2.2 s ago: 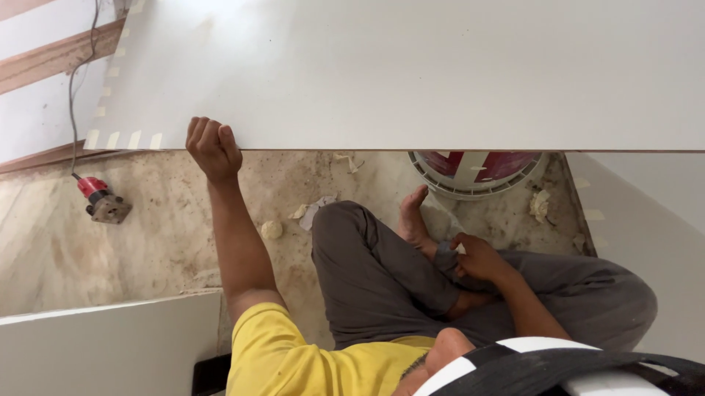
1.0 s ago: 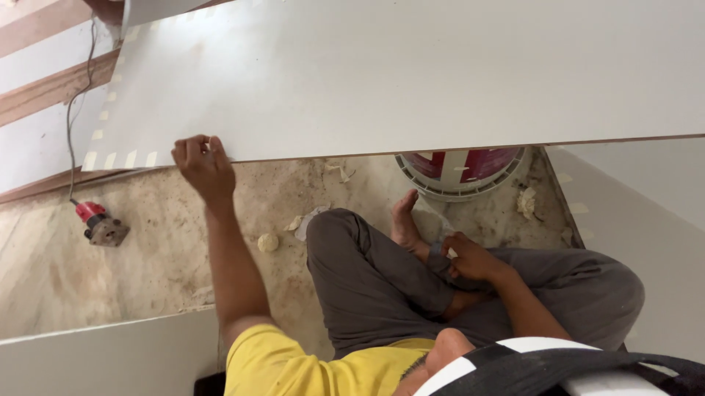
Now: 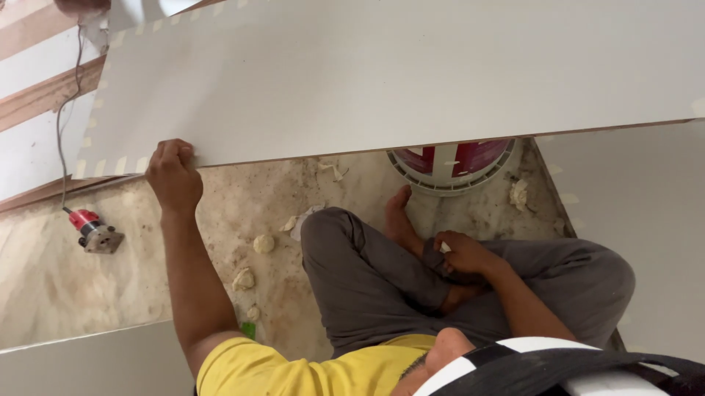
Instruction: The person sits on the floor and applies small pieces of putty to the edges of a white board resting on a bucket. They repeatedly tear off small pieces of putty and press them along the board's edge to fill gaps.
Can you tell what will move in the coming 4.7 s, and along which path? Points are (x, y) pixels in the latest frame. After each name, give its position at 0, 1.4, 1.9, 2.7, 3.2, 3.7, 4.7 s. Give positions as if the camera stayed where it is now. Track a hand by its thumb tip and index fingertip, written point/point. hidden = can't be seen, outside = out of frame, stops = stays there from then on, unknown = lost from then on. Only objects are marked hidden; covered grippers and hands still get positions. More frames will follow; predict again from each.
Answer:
small cream putty-like wad: (445, 247) (455, 248) (458, 249) (454, 238) (478, 249) hidden hidden
left hand: (185, 151)/(189, 154) (308, 195)/(307, 194) (233, 170)/(238, 169) (447, 242)/(439, 219) (472, 260)/(464, 227) (460, 238)/(466, 228) (378, 139)/(384, 144)
right hand: (449, 256)/(437, 250) (454, 256)/(448, 250) (444, 253)/(450, 253) (450, 243)/(441, 229) (479, 227)/(463, 236) (483, 236)/(458, 247) outside

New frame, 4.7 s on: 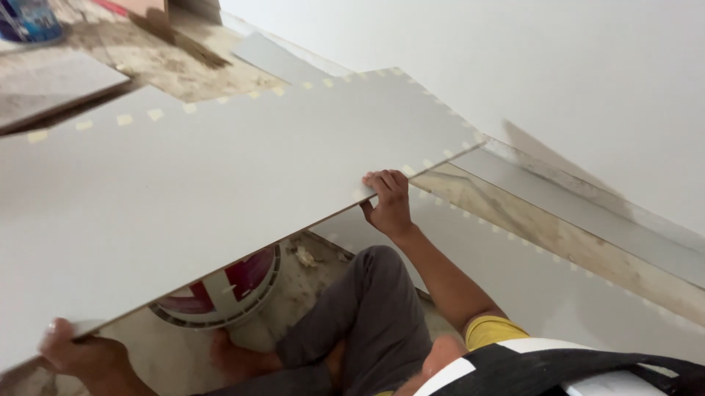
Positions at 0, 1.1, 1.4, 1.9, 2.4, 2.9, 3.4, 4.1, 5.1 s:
small grey metal blade: hidden hidden hidden hidden (369, 179) (371, 177) (384, 181) hidden hidden
left hand: (61, 331)/(76, 330) (95, 335)/(97, 327) (97, 339)/(118, 348) (95, 340)/(120, 334) (96, 329)/(111, 324) (100, 323)/(95, 322) (98, 329)/(104, 328) (105, 327)/(75, 318) (96, 332)/(80, 320)
right hand: (361, 192)/(364, 179) (361, 183)/(364, 188) (359, 185)/(365, 188) (362, 184)/(360, 184) (350, 182)/(357, 179) (349, 180)/(360, 178) (387, 188)/(382, 174) (370, 201)/(369, 204) (382, 191)/(387, 174)

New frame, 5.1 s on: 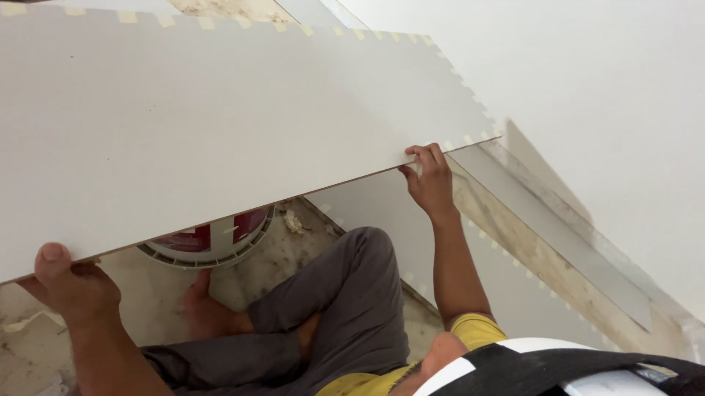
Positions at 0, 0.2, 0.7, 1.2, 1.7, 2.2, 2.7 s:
left hand: (60, 253)/(40, 236) (59, 256)/(43, 243) (58, 249)/(28, 241) (59, 244)/(36, 245) (60, 249)/(43, 244) (56, 256)/(65, 257) (59, 254)/(81, 263)
right hand: (399, 168)/(409, 151) (396, 163)/(407, 148) (403, 162)/(411, 156) (401, 148)/(407, 149) (416, 153)/(417, 151) (352, 203)/(353, 200) (422, 180)/(415, 188)

